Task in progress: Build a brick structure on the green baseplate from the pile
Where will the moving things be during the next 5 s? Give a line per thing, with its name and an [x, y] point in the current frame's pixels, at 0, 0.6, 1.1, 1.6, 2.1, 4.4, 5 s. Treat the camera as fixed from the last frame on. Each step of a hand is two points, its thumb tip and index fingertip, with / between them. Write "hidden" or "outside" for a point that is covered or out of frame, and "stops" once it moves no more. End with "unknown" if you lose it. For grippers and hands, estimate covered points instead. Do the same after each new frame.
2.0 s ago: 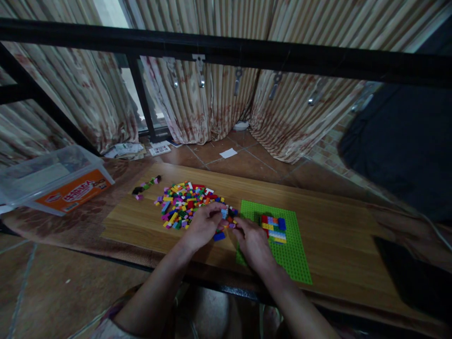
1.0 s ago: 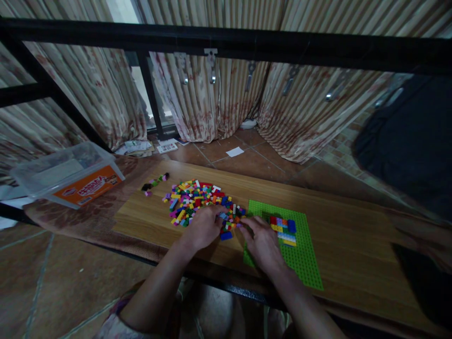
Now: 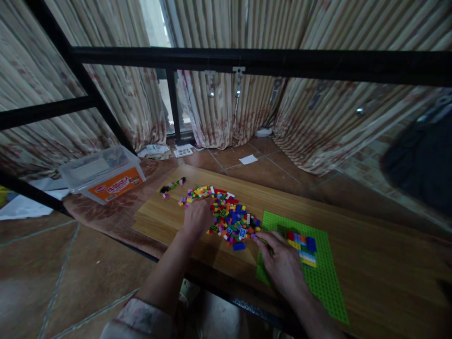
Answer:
left hand: [210, 211]/[214, 206] [209, 207]/[209, 207] [299, 232]/[303, 232] [303, 232]/[309, 236] [306, 261]/[303, 260] [274, 243]/[280, 243] [284, 250]/[291, 233]
right hand: [259, 240]/[252, 237] [281, 238]/[269, 233] [329, 232]/[321, 230] [328, 235]/[319, 232] [328, 237]/[319, 234] unknown

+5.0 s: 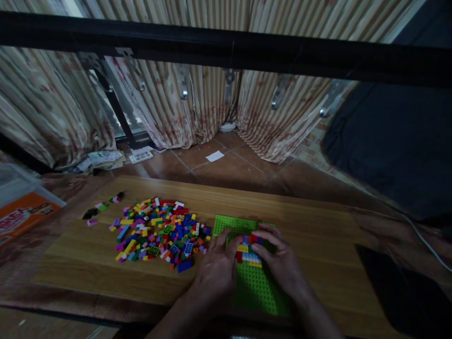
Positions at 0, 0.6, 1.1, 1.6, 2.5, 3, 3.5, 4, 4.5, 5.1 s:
left hand: [231, 259]/[240, 238] [243, 266]/[246, 240] [241, 266]/[246, 240] [242, 266]/[247, 241] [242, 268]/[244, 242] [193, 247]/[201, 248] [196, 243]/[199, 241] [197, 245]/[198, 243] [196, 245]/[199, 244] [215, 246]/[217, 252]
right hand: [253, 245]/[252, 236] [251, 246]/[248, 236] [263, 234]/[258, 228] [254, 236]/[251, 234] [252, 236]/[250, 235] [262, 230]/[258, 228] [272, 225]/[268, 225] [271, 225]/[267, 225] [266, 227]/[263, 226] [243, 246]/[238, 240]

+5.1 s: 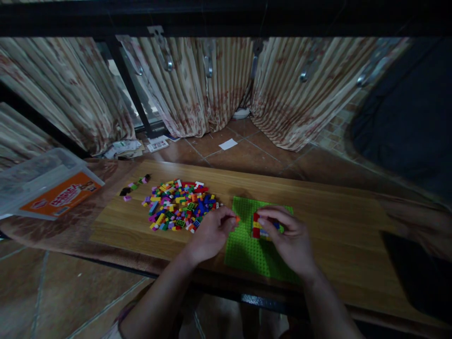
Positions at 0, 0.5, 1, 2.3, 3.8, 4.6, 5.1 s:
small orange brick: [237, 219] [253, 228] [257, 225] hidden [256, 223] stops
dark blue brick: [207, 237] [207, 237] [207, 237] [207, 237] [207, 237] [218, 232] [234, 223]
left hand: [235, 220]/[237, 225] [256, 226]/[254, 235] [257, 229]/[263, 224] [267, 243]/[266, 229] [190, 198]/[193, 191] [212, 216]/[217, 208] [228, 226]/[236, 218]
right hand: [263, 220]/[258, 215] [255, 232]/[251, 232] [275, 222]/[274, 223] [268, 223]/[271, 218] [212, 240]/[208, 234] [219, 236]/[215, 233] [239, 228]/[233, 222]

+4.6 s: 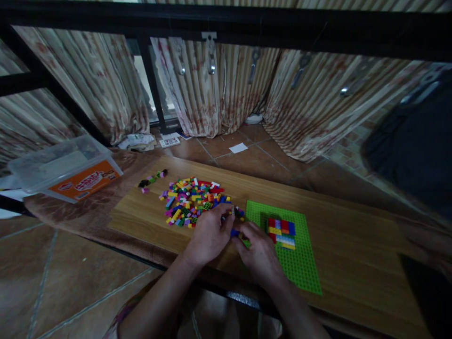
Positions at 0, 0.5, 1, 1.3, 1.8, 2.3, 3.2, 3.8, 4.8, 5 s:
dark blue brick: [235, 234] [252, 227] [276, 219] stops
light blue brick: hidden hidden hidden hidden hidden hidden hidden hidden [237, 214] [250, 221]
left hand: [232, 217]/[236, 209] [246, 229]/[254, 222] [271, 219]/[277, 218] [271, 220]/[277, 219] [271, 220]/[275, 222] [270, 221]/[274, 221] [243, 216]/[249, 209] [208, 196]/[210, 192] [229, 212]/[236, 205] [246, 225]/[256, 215]
right hand: [235, 238]/[232, 234] [257, 232]/[251, 226] [288, 221]/[283, 214] [294, 217]/[286, 216] [282, 218]/[278, 218] [280, 218]/[276, 218] [281, 218]/[277, 219] [283, 216]/[281, 217] [241, 216]/[238, 212] [257, 221]/[252, 216]

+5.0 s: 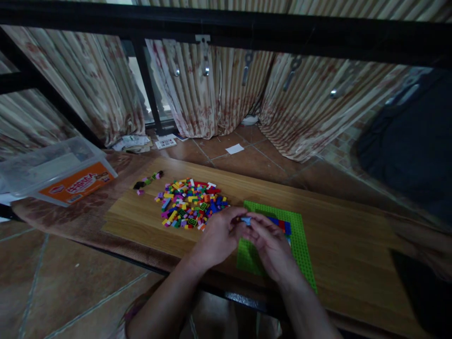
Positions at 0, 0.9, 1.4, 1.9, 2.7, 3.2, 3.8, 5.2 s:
light blue brick: [246, 220] [267, 228] [277, 228] [275, 227] stops
left hand: [242, 225]/[252, 215] [265, 232]/[270, 228] [273, 229]/[276, 226] [271, 229]/[272, 216] [269, 223]/[265, 213] [269, 224]/[263, 213] [219, 217]/[226, 218] [251, 224]/[246, 223]
right hand: [253, 220]/[248, 216] [311, 216]/[309, 219] [296, 219]/[292, 220] [282, 224]/[284, 217] [278, 223]/[281, 218] [278, 223]/[279, 219] [279, 222]/[279, 222] [250, 226]/[249, 220]

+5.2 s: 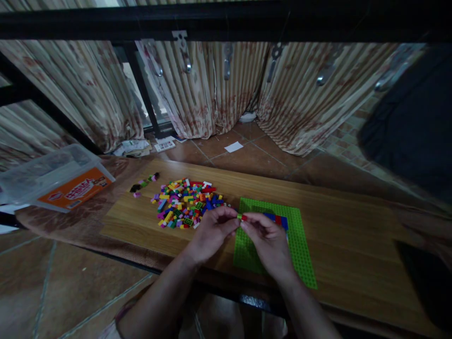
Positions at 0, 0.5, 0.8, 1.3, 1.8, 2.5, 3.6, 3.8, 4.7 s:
small lime green brick: [239, 217] [237, 220] [235, 223] hidden hidden [255, 223] hidden hidden hidden
small red brick: [244, 218] [241, 218] [240, 218] [228, 224] hidden hidden hidden hidden hidden
left hand: [243, 221]/[239, 220] [240, 219]/[242, 227] [234, 214]/[234, 227] [210, 199]/[208, 200] [231, 214]/[234, 211] [262, 223]/[266, 219] [267, 219]/[266, 217] [266, 219]/[264, 217] [254, 208]/[255, 209]
right hand: [243, 224]/[242, 217] [242, 221]/[240, 218] [242, 221]/[239, 219] [233, 225]/[229, 224] [258, 219]/[253, 216] [294, 217]/[288, 216] [284, 221]/[282, 217] [285, 221]/[282, 218] [293, 215]/[289, 214]

